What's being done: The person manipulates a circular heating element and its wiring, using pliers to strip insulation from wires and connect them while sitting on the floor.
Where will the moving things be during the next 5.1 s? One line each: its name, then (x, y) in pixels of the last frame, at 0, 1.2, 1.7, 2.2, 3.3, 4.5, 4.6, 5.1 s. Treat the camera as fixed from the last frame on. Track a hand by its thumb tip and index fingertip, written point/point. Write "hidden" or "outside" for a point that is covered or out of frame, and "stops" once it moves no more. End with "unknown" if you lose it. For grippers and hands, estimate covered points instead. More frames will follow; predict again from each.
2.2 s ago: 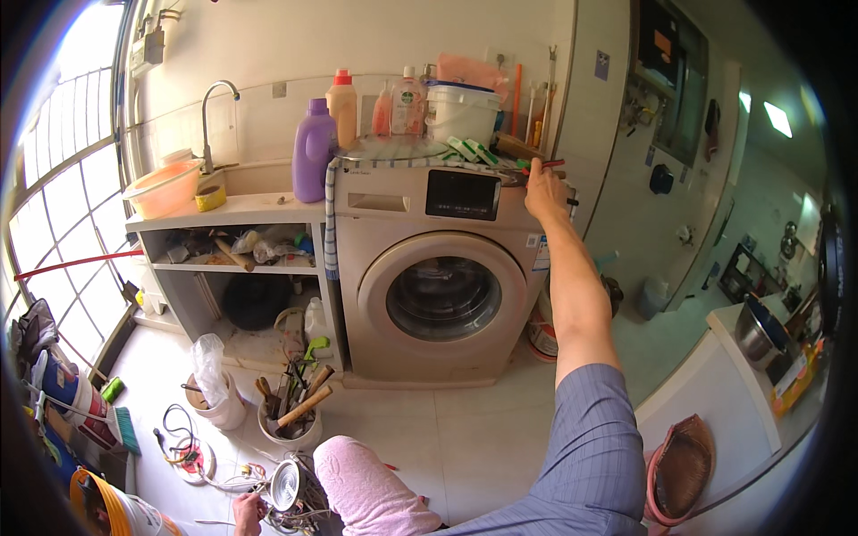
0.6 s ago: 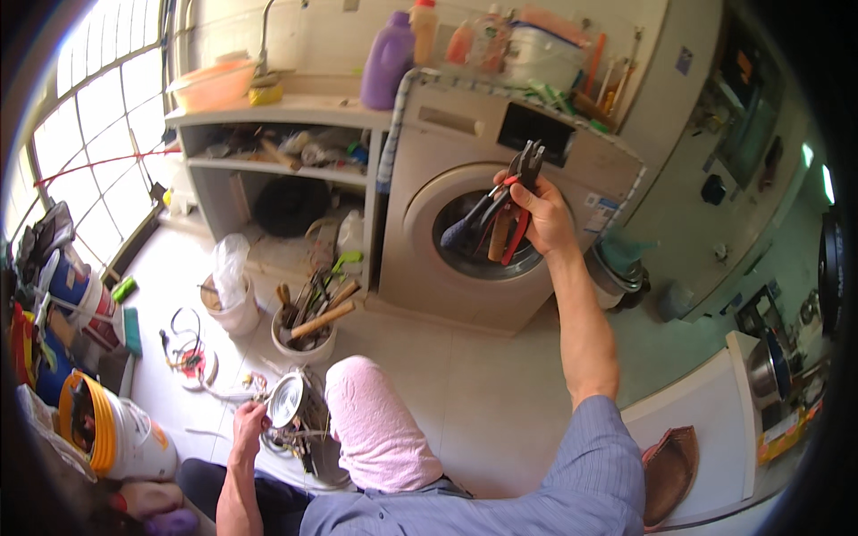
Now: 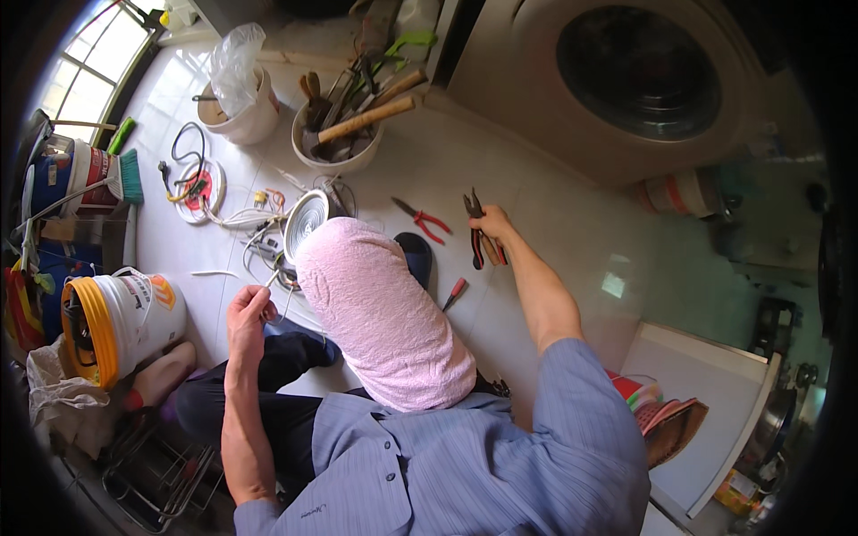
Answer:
red and black combination pliers: (480, 228) (550, 143) (360, 119) (312, 244) (299, 264) (311, 253) stops
left hand: (265, 288)/(269, 296) (254, 250)/(260, 253) (266, 266)/(272, 266) (254, 263)/(265, 265) (267, 270)/(273, 255) (269, 277)/(278, 267) (268, 276)/(277, 266) (260, 274)/(273, 263)
right hand: (470, 222)/(473, 221) (566, 146)/(531, 133) (384, 143)/(356, 145) (319, 263)/(328, 262) (316, 275)/(299, 255) (323, 259)/(326, 242) (320, 266)/(329, 255) (320, 264)/(320, 252)

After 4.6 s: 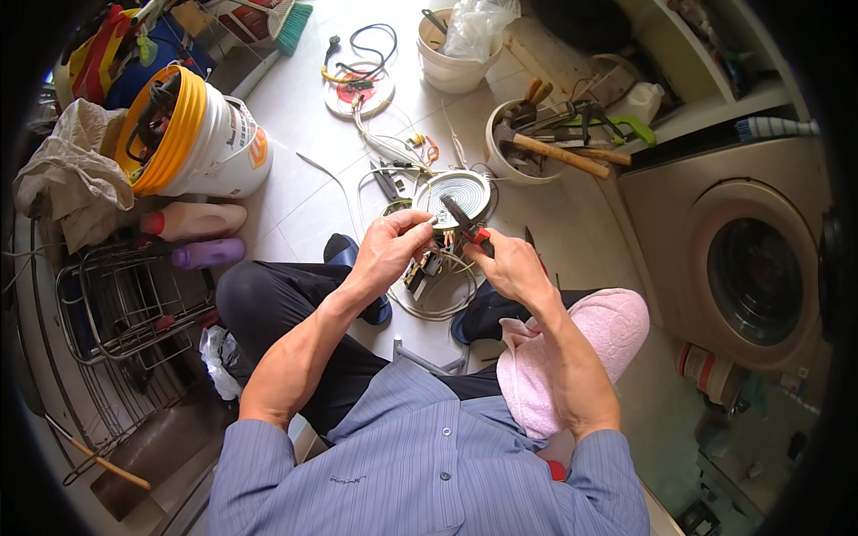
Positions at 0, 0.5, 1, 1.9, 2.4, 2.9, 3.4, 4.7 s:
red and black combination pliers: (472, 232) (470, 232) (468, 235) (460, 256) (461, 257) (466, 256) (467, 242) (460, 243)
thin heating element wire: (434, 222) (434, 217) (438, 233) (440, 246) (443, 249) (447, 250) (433, 239) (430, 243)
left hand: (431, 225)/(439, 221) (425, 217)/(440, 216) (432, 225)/(436, 226) (436, 250)/(441, 237) (443, 253)/(441, 246) (443, 257)/(446, 241) (430, 238)/(437, 235) (428, 236)/(434, 237)
right hand: (473, 250)/(480, 245) (474, 249)/(476, 237) (483, 251)/(485, 229) (473, 267)/(477, 254) (477, 267)/(480, 258) (481, 265)/(485, 255) (473, 254)/(485, 243) (468, 257)/(478, 250)

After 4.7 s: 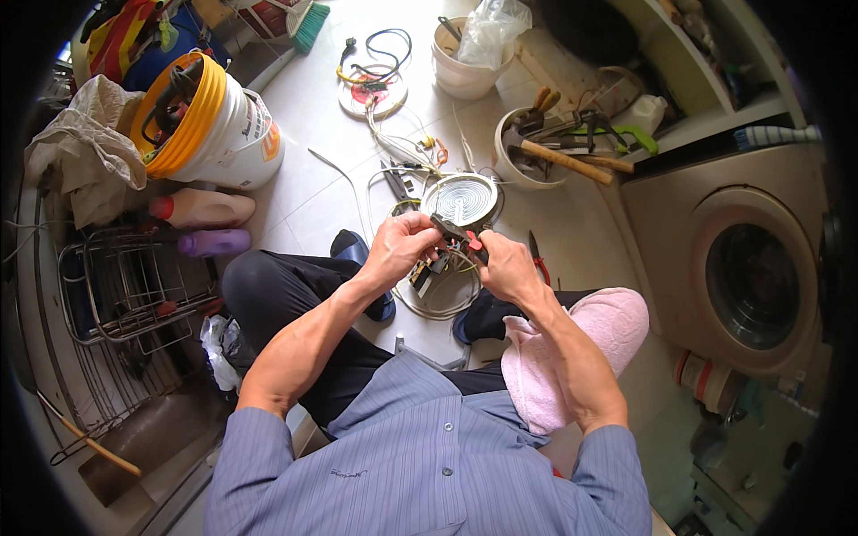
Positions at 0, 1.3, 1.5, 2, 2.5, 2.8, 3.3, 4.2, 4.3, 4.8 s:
red and black combination pliers: (468, 240) (467, 240) (466, 237) (472, 236) (466, 235) (473, 235) (472, 233) (494, 201) (495, 202) (486, 204)
thin heating element wire: (440, 237) (440, 236) (440, 234) (443, 229) (438, 230) (444, 229) (444, 227) (459, 235) stops
left hand: (439, 230)/(443, 233) (435, 229)/(440, 233) (434, 226)/(440, 230) (437, 221)/(445, 234) (432, 222)/(443, 236) (439, 222)/(447, 233) (439, 220)/(444, 232) (457, 239)/(457, 248) (459, 237)/(462, 243) (454, 237)/(456, 235)
right hand: (475, 254)/(485, 248) (474, 255)/(476, 242) (471, 252)/(473, 236) (478, 249)/(475, 228) (483, 252)/(477, 237) (477, 250)/(481, 235) (474, 251)/(471, 233) (469, 227)/(474, 219) stops

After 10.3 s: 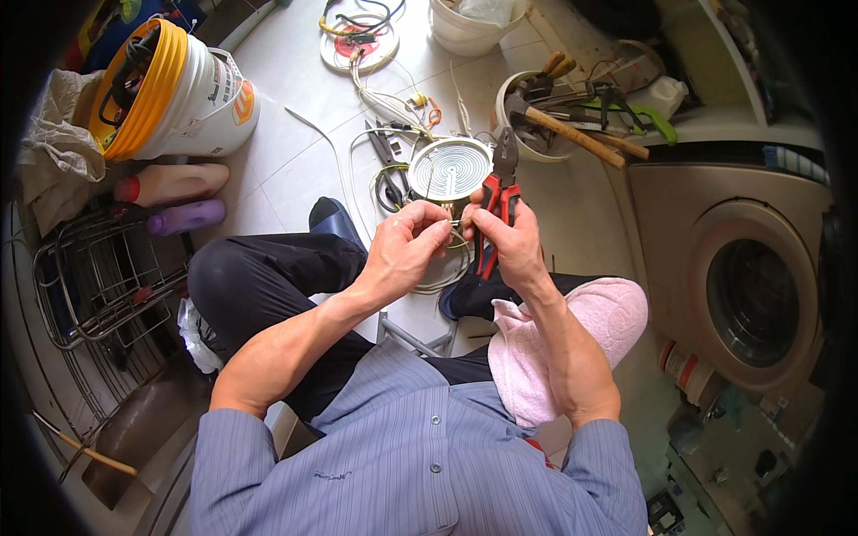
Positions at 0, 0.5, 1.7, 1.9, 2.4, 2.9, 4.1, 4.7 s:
red and black combination pliers: (500, 189) (501, 187) (482, 212) (470, 218) (465, 210) (464, 219) stops
thin heating element wire: (456, 224) (456, 226) (418, 191) (423, 189) (435, 209) (437, 213) (428, 213) (433, 205)
left hand: (446, 225)/(449, 226) (447, 226)/(450, 235) (411, 187)/(423, 190) (416, 185)/(426, 189) (431, 204)/(441, 213) (432, 205)/(442, 217) (423, 207)/(429, 215) (424, 199)/(433, 202)
right hand: (477, 212)/(476, 197) (473, 211)/(475, 198) (473, 228)/(473, 225) (473, 237)/(472, 220) (492, 225)/(484, 199) (481, 237)/(472, 207) (461, 234)/(466, 213) (462, 235)/(464, 203)

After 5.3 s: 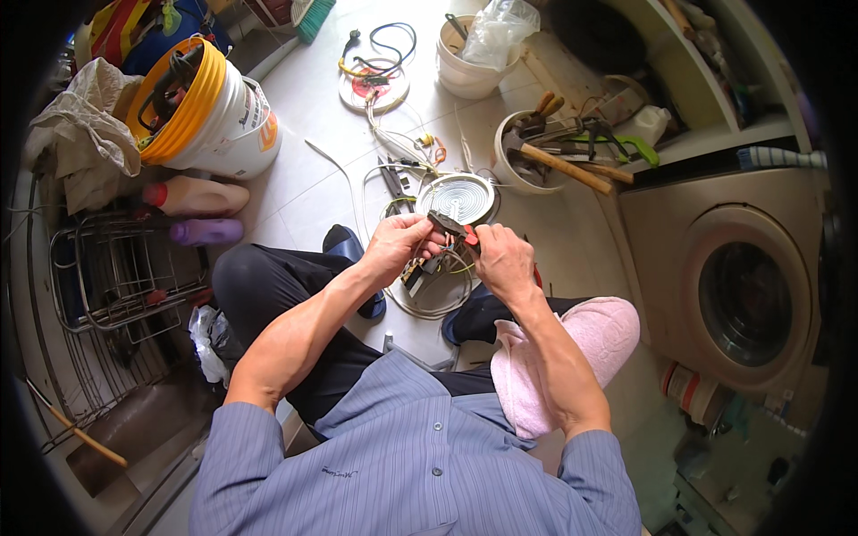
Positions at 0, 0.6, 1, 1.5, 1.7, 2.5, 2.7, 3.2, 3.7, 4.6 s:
red and black combination pliers: (461, 232) (464, 237) (467, 236) (467, 235) (462, 237) (492, 207) (495, 210) (496, 210) (482, 215) (486, 212)
thin heating element wire: (433, 228) (435, 229) (436, 229) (434, 227) (431, 225) (457, 236) (460, 241) (460, 240) (460, 247) (460, 239)
left hand: (429, 220)/(437, 230) (430, 225)/(436, 229) (430, 222)/(432, 219) (428, 223)/(433, 217) (425, 221)/(436, 215) (450, 239)/(454, 243) (454, 242)/(458, 246) stops
right hand: (482, 246)/(482, 237) (463, 252)/(469, 241) (470, 249)/(473, 231) (469, 249)/(475, 232) (468, 250)/(475, 241) (470, 227)/(474, 222) stops

